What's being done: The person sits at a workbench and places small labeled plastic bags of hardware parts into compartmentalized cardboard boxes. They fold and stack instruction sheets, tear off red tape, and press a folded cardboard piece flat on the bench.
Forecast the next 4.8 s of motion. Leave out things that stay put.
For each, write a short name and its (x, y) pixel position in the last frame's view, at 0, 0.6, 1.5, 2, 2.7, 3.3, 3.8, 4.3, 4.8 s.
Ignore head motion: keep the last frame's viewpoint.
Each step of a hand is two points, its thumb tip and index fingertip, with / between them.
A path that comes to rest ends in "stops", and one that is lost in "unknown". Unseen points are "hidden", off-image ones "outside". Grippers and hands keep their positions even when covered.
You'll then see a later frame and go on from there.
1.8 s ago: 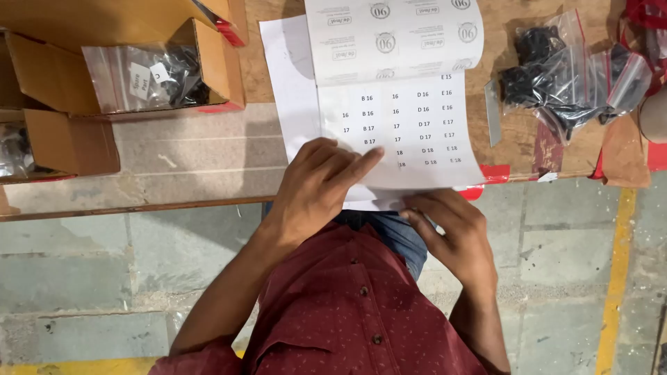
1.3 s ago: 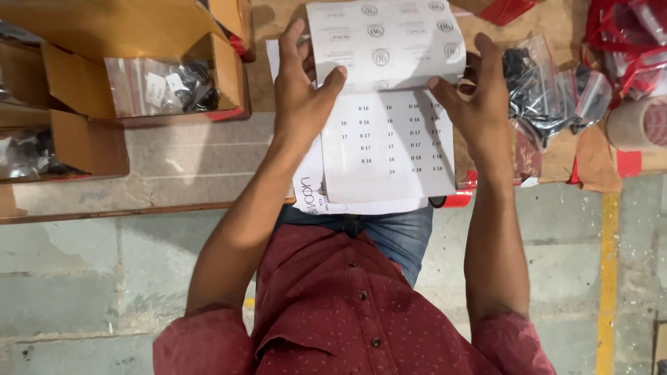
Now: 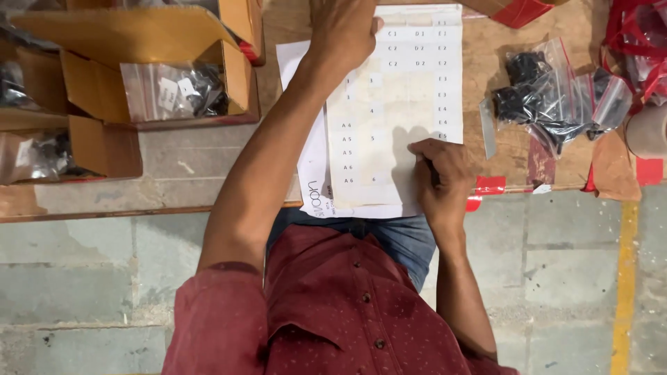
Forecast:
pad of printed sticker sheets: (394, 108) (396, 111) (388, 124) (390, 125) (390, 128) (384, 113) stops
small white letter sticker: hidden hidden hidden hidden (433, 111) (429, 141) (445, 160) (462, 179) (461, 182)
torn white sticker scrap: hidden hidden hidden hidden hidden (436, 147) (522, 209) (537, 191) (528, 190)
left hand: (379, 22)/outside (391, 38)/(394, 6) (386, 33)/outside (390, 40)/outside (393, 36)/outside (426, 132)/(410, 95) (444, 167)/(426, 130) (459, 183)/(444, 146) (457, 186)/(445, 148)
right hand: (424, 162)/(415, 148) (429, 155)/(422, 140) (399, 59)/(399, 46) (404, 65)/(403, 53) (440, 107)/(450, 78) (441, 154)/(501, 113) (521, 218)/(551, 206) (540, 202)/(546, 197) (530, 195)/(565, 193)

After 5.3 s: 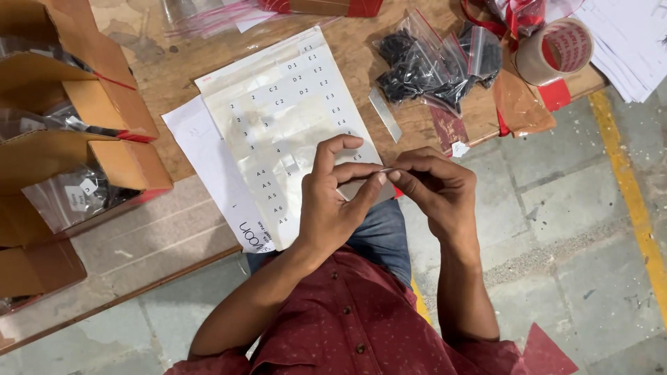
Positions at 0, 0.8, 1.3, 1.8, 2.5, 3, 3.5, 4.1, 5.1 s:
small zip bag of hardware: hidden hidden outside (358, 78) (371, 128) (338, 153) (219, 241) outside outside
small white letter sticker: (384, 171) (448, 187) (435, 185) (424, 161) (368, 136) hidden hidden hidden (7, 303)
left hand: (383, 177)/(358, 143) outside outside (338, 45)/(338, 59) (347, 113)/(350, 124) (313, 139)/(318, 143) (216, 270)/(179, 253) outside (179, 295)/(168, 286)
right hand: (394, 179)/(395, 167) (450, 191)/(451, 185) (436, 192)/(437, 186) (431, 158)/(430, 153) (370, 133)/(401, 113) (350, 146)/(362, 106) (250, 229)/(241, 215) (258, 208)/(259, 205) (306, 193)/(302, 187)

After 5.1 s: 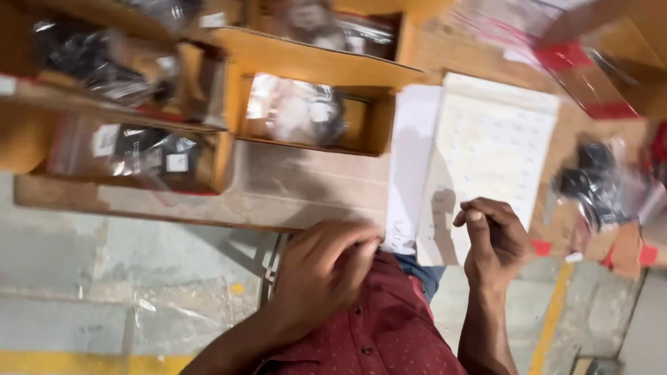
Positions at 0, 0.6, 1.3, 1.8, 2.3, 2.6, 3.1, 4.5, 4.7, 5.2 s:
pad of printed sticker sheets: (488, 169) (490, 172) (492, 177) (490, 183) (492, 186) (483, 191) (484, 189) (477, 186) (474, 185) (469, 181)
small white letter sticker: hidden hidden hidden hidden hidden hidden hidden (501, 147) (504, 153) (486, 164)
left hand: (372, 242)/(369, 229) (479, 103)/(457, 67) (478, 126)/(482, 96) (477, 137)/(483, 87) (478, 137)/(484, 87) (473, 140)/(477, 100) (475, 129)/(483, 82) (474, 125)/(478, 90) (471, 122)/(470, 88) (576, 74)/(596, 62)
right hand: (477, 215)/(478, 208) (474, 226)/(473, 216) (509, 140)/(523, 117) (509, 144)/(519, 134) (509, 146)/(519, 129) (505, 149)/(511, 136) (504, 148)/(513, 139) (499, 152)/(507, 141) (506, 157)/(512, 150) (486, 167)/(500, 161)

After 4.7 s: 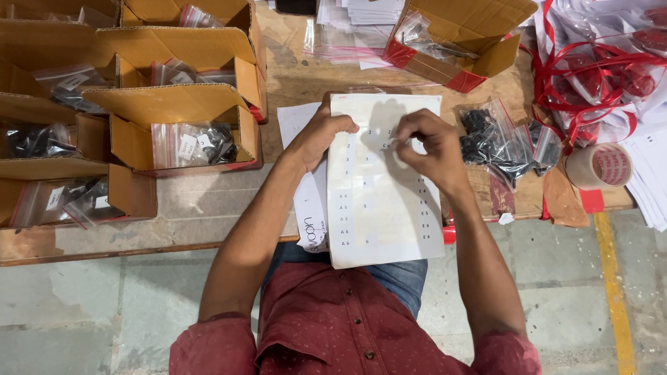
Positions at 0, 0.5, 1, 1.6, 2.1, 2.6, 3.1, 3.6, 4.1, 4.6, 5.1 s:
small zip bag of hardware: hidden hidden (457, 46) (411, 114) (404, 126) (392, 133) (329, 169) (242, 61) (50, 162) (38, 185) (19, 190)
small white letter sticker: (395, 144) (388, 159) (376, 167) (423, 134) (407, 130) (389, 136) (302, 143) (196, 151) (62, 162) (50, 176) (31, 186)
left hand: (355, 127)/(354, 100) (418, 62)/(426, 47) (465, 47)/(469, 45) (418, 105)/(411, 110) (403, 127)/(395, 131) (376, 134)/(379, 142) (283, 184)/(280, 181) (213, 222)/(206, 218) (225, 234)/(220, 224) (219, 234)/(210, 227) (226, 236)/(216, 228)
right hand: (399, 146)/(400, 138) (395, 160)/(402, 151) (391, 167)/(394, 153) (440, 133)/(452, 111) (414, 135)/(444, 120) (389, 143)/(405, 122) (315, 181)/(311, 169) (185, 64)/(188, 49) outside outside outside

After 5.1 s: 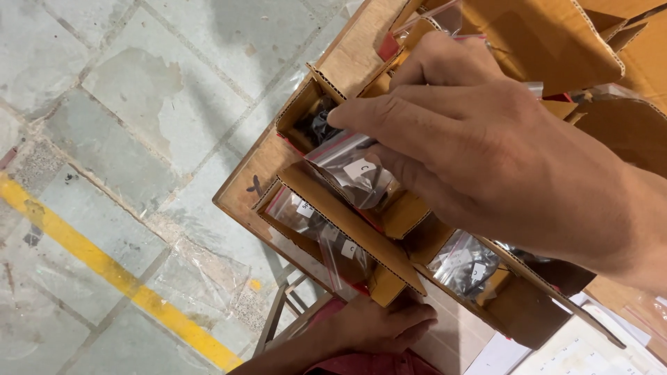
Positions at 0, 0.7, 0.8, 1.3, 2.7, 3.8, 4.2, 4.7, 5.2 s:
pad of printed sticker sheets: (589, 352) (589, 352) (589, 352) (589, 352) (522, 359) (508, 354) (509, 356) (507, 357) (504, 352)
small zip bag of hardware: (350, 167) (342, 137) (341, 143) (359, 136) stops
small white letter sticker: (360, 169) (350, 147) (350, 151) (363, 146) stops
left hand: (427, 328)/(428, 318) (426, 328)/(431, 317) (429, 328)/(432, 319) (427, 324)/(433, 315) (541, 327)/(560, 306) (544, 362)/(558, 310) (545, 368)/(561, 311) outside/(573, 328) outside/(563, 329)
right hand: (366, 160)/(336, 113) (365, 129)/(337, 67) (366, 133)/(335, 71) (484, 122)/(476, 46) outside outside outside outside outside

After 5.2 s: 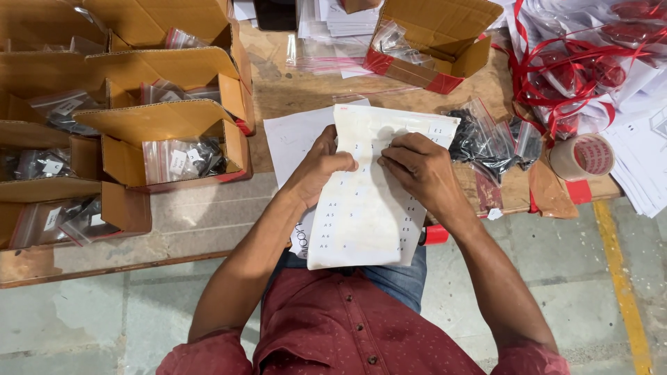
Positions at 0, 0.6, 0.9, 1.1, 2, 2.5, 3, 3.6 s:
small zip bag of hardware: hidden hidden hidden hidden (452, 48) (436, 35) (403, 122) (377, 140)
small white letter sticker: hidden (392, 177) (411, 167) (399, 172) (405, 182) (406, 169) (407, 127) (381, 141)
left hand: (352, 166)/(354, 131) (349, 150)/(340, 123) (340, 145)/(322, 118) (346, 129)/(331, 98) (445, 52)/(447, 44) (429, 33)/(434, 33) (392, 117)/(403, 108) (361, 137)/(378, 128)
right hand: (384, 164)/(386, 151) (392, 176)/(397, 170) (413, 170)/(421, 165) (406, 174)/(410, 171) (406, 187)/(412, 183) (408, 172)/(417, 162) (414, 130)/(417, 123) (384, 135)/(409, 108)

